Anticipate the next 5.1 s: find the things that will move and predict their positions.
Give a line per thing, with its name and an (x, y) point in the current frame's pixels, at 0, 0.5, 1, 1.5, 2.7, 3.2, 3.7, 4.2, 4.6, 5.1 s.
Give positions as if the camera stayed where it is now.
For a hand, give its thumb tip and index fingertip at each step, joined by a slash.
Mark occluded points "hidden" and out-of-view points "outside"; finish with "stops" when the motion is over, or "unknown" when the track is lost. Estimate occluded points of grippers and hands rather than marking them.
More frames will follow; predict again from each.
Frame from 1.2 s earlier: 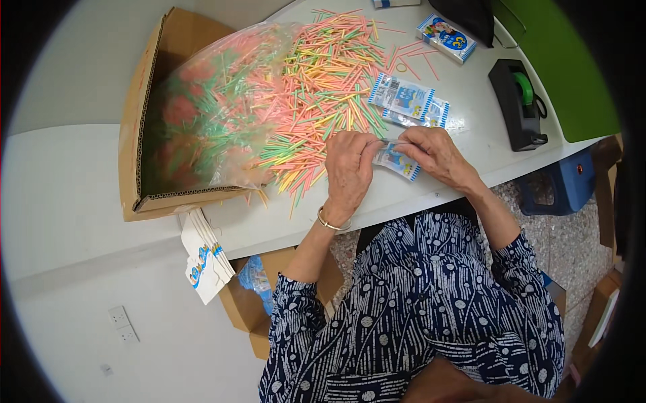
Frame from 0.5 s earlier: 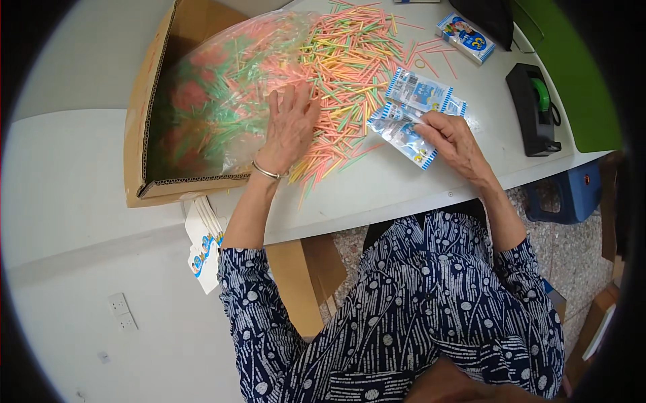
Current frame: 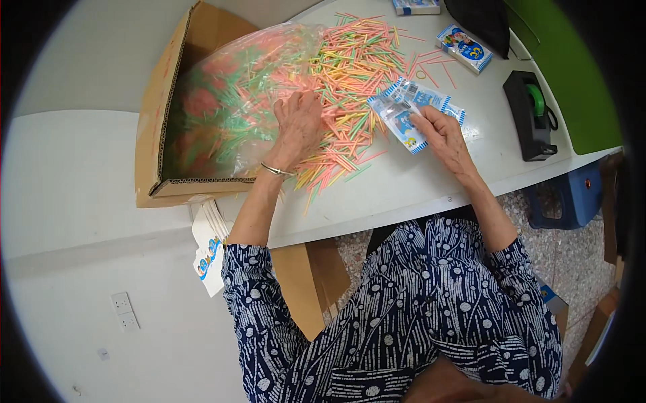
blue and white plastic packet: (399, 121) (382, 66) (372, 73) (376, 125) (386, 138) (394, 151) (394, 162) (398, 165) (405, 170) (408, 186)
bunch of pink sticks: hidden (345, 85) (343, 94) (314, 81) (391, 142) (396, 157) (396, 168) (398, 169) (406, 175) (408, 187)
left hand: (316, 120)/(319, 108) (344, 67)/(361, 73) (352, 82)/(367, 85) (305, 63)/(328, 62) (388, 127)/(379, 106) (398, 144)/(388, 115) (379, 136)/(380, 130) (397, 154)/(392, 146) (402, 158)/(400, 152) (397, 158)/(390, 135)
right hand: (413, 119)/(421, 132) (385, 76)/(372, 75) (378, 79)/(369, 79) (390, 122)/(392, 134) (395, 145)/(388, 144) (400, 157)/(394, 157) (402, 166)/(399, 166) (404, 171)/(403, 169) (410, 181)/(409, 180) (420, 92)/(431, 85)

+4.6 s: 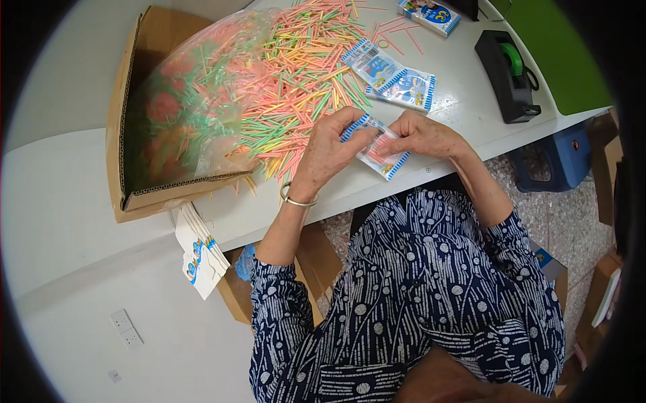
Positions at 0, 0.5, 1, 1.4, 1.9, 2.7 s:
blue and white plastic packet: (376, 146) (381, 162) stops
blue and white plastic packet: (373, 65) (373, 65) (364, 80) (364, 120) (372, 107) (382, 80)
bunch of pink sticks: (378, 151) (381, 163) stops
left hand: (370, 134)/(368, 127) (366, 134)/(355, 111) (342, 74)/(336, 61) (339, 104)/(338, 101) (316, 60)/(319, 47) (315, 60)/(314, 56)
right hand: (382, 157)/(382, 156) (384, 63)/(396, 54) (374, 78)/(378, 76) (370, 110)/(381, 111) (383, 101)/(403, 107) (392, 77)/(390, 86)

